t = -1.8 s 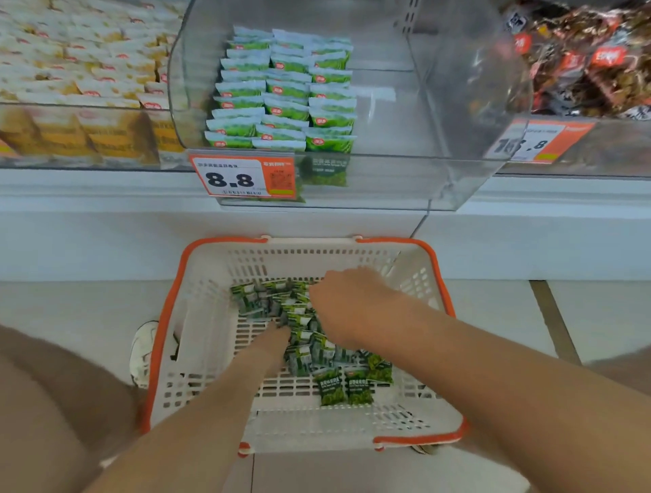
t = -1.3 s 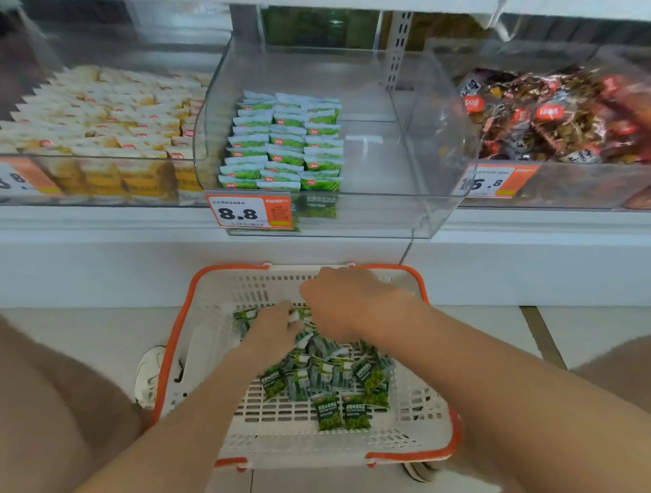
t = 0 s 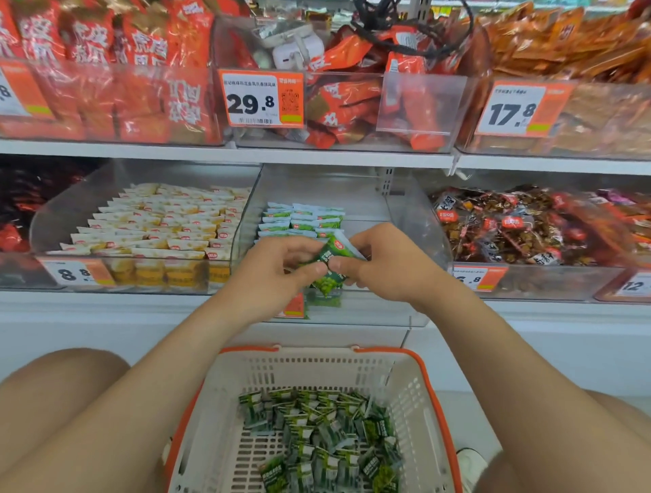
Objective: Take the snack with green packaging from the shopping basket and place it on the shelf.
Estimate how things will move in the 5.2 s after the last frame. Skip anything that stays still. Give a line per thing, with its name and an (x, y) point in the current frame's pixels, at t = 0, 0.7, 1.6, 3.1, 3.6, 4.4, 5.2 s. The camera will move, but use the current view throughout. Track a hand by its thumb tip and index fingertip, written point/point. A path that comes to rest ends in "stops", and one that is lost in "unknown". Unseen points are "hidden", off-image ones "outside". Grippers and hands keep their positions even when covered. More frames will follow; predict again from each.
green snack packet: (334, 258) (326, 300) stops
green snack packet: hidden hidden hidden hidden (313, 404) (344, 297) (354, 218)
left hand: (325, 265)/(335, 251) (286, 282)/(304, 282) (296, 398)/(293, 409) outside (326, 406)/(326, 403) (331, 276)/(322, 303) (337, 262)/(324, 233)
right hand: (331, 259)/(350, 274) (343, 277)/(338, 277) (344, 386)/(347, 384) (339, 420)/(334, 426) (347, 400)/(329, 386) (338, 293)/(358, 306) (366, 218)/(366, 217)

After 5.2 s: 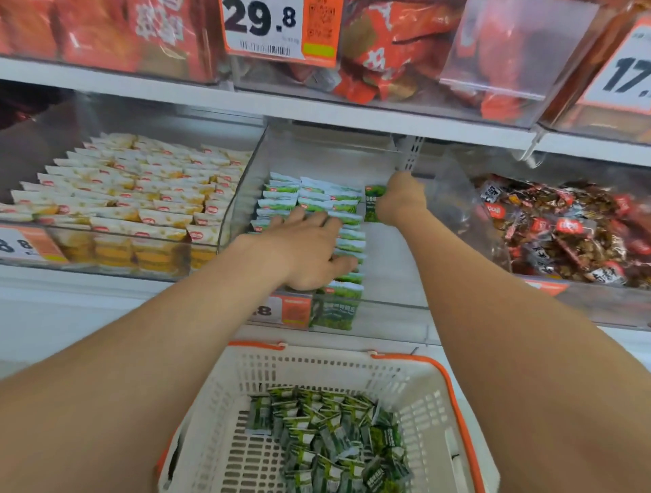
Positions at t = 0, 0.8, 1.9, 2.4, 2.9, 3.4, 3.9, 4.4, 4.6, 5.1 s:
green snack packet: hidden hidden hidden hidden (327, 412) (361, 343) (396, 243) (373, 213) (365, 203) (372, 213)
left hand: (355, 259)/(340, 218) (353, 264)/(337, 219) (339, 413)/(312, 405) unknown
right hand: (390, 203)/(390, 202) (378, 206)/(387, 203) (371, 418)/(366, 417) (347, 464)/(320, 430) (330, 410)/(332, 396) (345, 348)/(357, 340) (391, 246)/(402, 264) (388, 218)/(394, 209) (378, 215)/(380, 205) (379, 219)/(383, 227)

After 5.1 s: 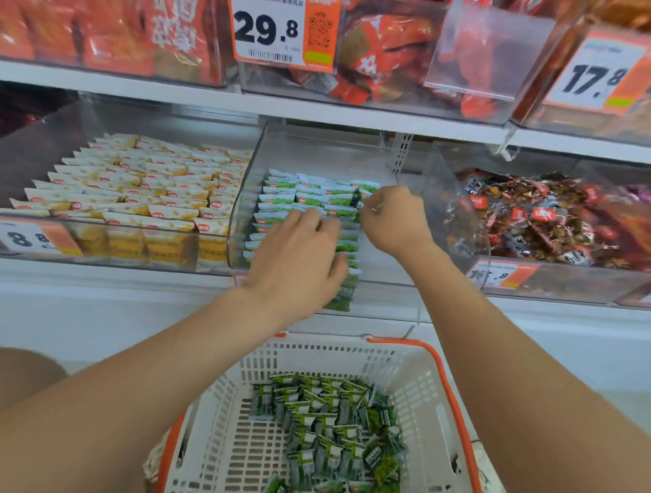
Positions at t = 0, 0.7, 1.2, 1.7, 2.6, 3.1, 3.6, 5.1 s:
green snack packet: hidden hidden (321, 448) (339, 374) (357, 278) (378, 211) (365, 204) (365, 217)
left hand: (346, 255)/(331, 242) (297, 393)/(287, 405) (292, 404)/(286, 409) (325, 388)/(337, 358) (336, 231)/(346, 236) (332, 252)/(337, 238) (332, 252)/(337, 247) unknown
right hand: (373, 210)/(377, 218) (347, 402)/(348, 411) (326, 457)/(326, 448) (342, 363)/(335, 367) (358, 269)/(364, 270) (375, 205)/(395, 201) (365, 203)/(379, 188) (372, 435)/(365, 435)

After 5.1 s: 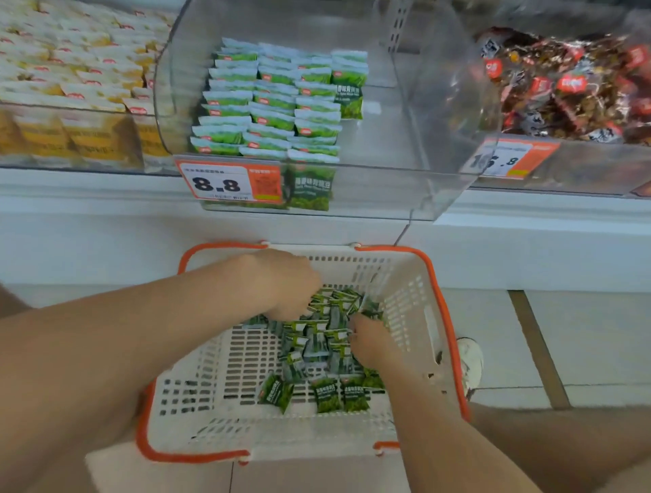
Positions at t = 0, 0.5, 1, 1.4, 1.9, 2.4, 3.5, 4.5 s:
green snack packet: hidden (337, 338) (326, 267) (333, 165) (390, 69) (352, 101) stops
right hand: (360, 336)/(354, 336) (343, 348)/(344, 350) (339, 262)/(326, 260) (349, 171)/(344, 167) (390, 69)/(407, 72) (358, 109)/(374, 89) (354, 278)/(346, 283) (321, 300)/(328, 293)

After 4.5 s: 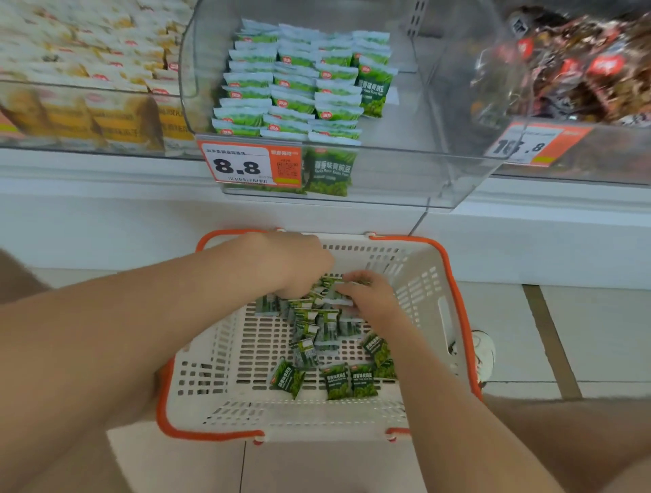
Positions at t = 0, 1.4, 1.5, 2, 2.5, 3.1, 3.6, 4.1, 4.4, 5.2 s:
green snack packet: (336, 292) (382, 78) (378, 83) (371, 86) stops
green snack packet: hidden hidden hidden hidden hidden hidden (301, 373) (307, 297) (356, 236) (387, 87)
left hand: (304, 267)/(305, 274) (343, 116)/(332, 94) (342, 117)/(337, 93) (342, 120)/(337, 100) (352, 104)/(330, 104) (309, 307)/(291, 315) (284, 296)/(279, 303) (284, 283)/(306, 278) (358, 225)/(362, 219) (348, 15)/(359, 27)
right hand: (336, 287)/(343, 281) (381, 86)/(415, 87) (372, 88)/(402, 85) (379, 99)/(399, 85) (414, 82)/(402, 81) (355, 316)/(348, 317) (310, 373)/(305, 357) (312, 296)/(316, 280) (365, 221)/(338, 228) (384, 72)/(404, 70)

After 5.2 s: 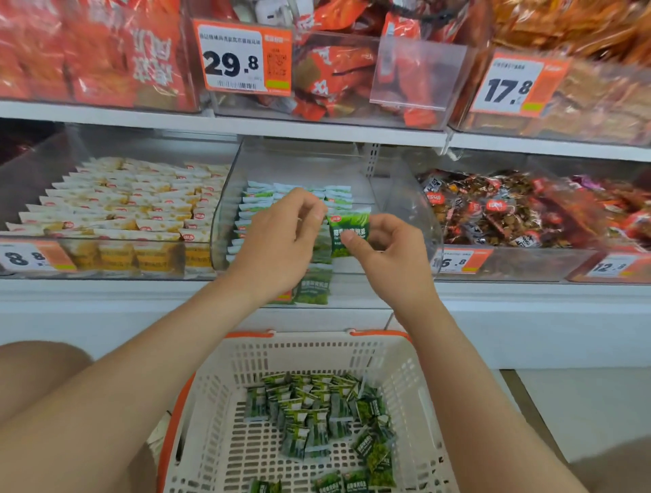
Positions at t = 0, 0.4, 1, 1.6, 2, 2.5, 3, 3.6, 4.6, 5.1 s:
green snack packet: (348, 233) (364, 229) (341, 231) (339, 227) (339, 227) (339, 227) (339, 227) hidden hidden hidden
green snack packet: (265, 487) (265, 487) (265, 487) (265, 487) (265, 487) outside (320, 395) (353, 255) (346, 239) (342, 238)
left hand: (318, 209)/(325, 212) (320, 250)/(312, 225) (318, 254)/(315, 232) (321, 322)/(292, 333) (285, 434)/(281, 442) outside/(269, 490) (318, 400)/(326, 392) (342, 267)/(326, 243) (320, 258)/(297, 274) (322, 257)/(302, 273)
right hand: (343, 232)/(356, 229) (363, 229)/(379, 226) (337, 235)/(359, 222) (343, 264)/(340, 267) (355, 427)/(353, 424) (340, 439)/(331, 434) (356, 382)/(339, 378) (337, 271)/(348, 271) (343, 240)/(361, 234) (353, 250)/(357, 257)

